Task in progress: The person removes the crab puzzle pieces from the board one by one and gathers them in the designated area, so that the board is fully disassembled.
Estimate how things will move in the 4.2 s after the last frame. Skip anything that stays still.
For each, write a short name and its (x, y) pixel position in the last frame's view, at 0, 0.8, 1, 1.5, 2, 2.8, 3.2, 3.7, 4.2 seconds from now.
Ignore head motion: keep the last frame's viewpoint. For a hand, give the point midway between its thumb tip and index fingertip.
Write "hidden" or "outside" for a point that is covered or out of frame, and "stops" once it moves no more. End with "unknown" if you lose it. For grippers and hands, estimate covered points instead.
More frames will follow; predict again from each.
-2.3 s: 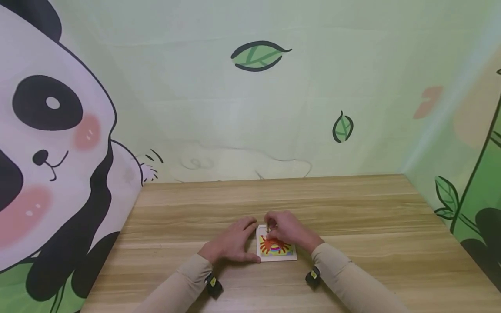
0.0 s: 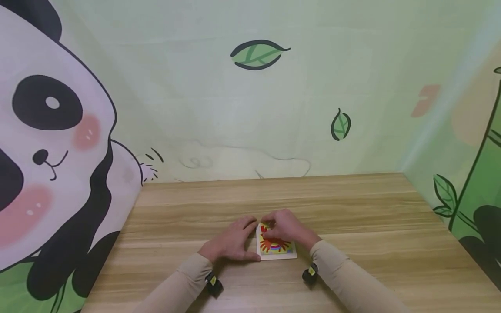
yellow puzzle piece with red crab claw: (265, 228) (274, 221) (278, 219) (290, 217) (301, 219) (314, 221) stops
right hand: (258, 223) (267, 217) (271, 215) (281, 213) (292, 215) (304, 217) (306, 217) (307, 217) (309, 221)

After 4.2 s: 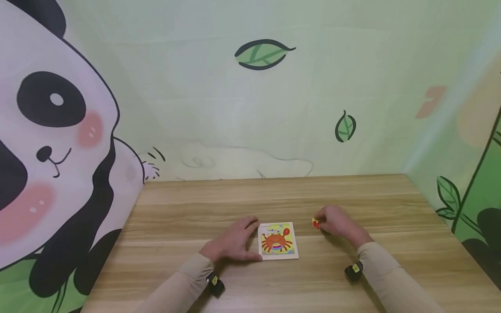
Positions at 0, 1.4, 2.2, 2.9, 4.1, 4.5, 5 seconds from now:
right hand: (311, 221) (294, 214) (274, 219) (271, 219) (269, 222) stops

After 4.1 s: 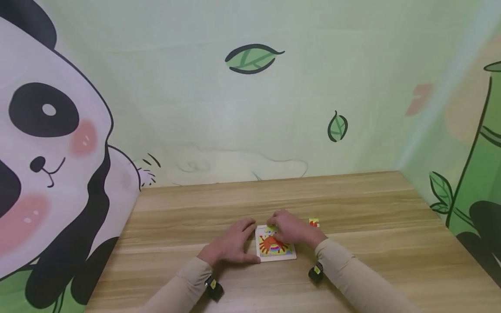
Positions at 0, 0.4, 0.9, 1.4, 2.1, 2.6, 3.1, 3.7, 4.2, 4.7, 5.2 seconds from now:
yellow puzzle piece with crab eyes: (272, 230) (272, 230) (271, 229) (272, 229) (274, 228) (276, 224) (277, 224) (278, 223) (278, 220) (282, 215) (290, 211)
right hand: (266, 224) (266, 224) (265, 224) (265, 224) (266, 223) (268, 221) (268, 220) (270, 219) (270, 216) (275, 211) (283, 207)

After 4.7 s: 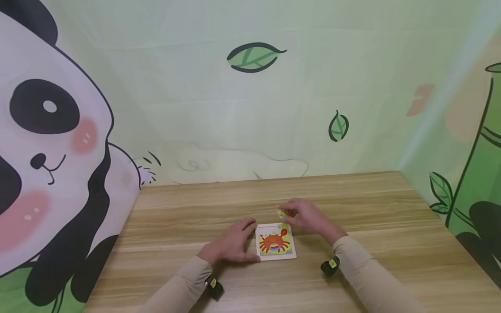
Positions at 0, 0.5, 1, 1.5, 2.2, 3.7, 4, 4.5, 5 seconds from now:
yellow puzzle piece with crab eyes: (283, 214) (291, 210) (303, 208) (313, 211) (323, 219) (328, 223) stops
right hand: (275, 210) (283, 206) (294, 203) (304, 206) (314, 213) (319, 217) (318, 217) (319, 217) (315, 212)

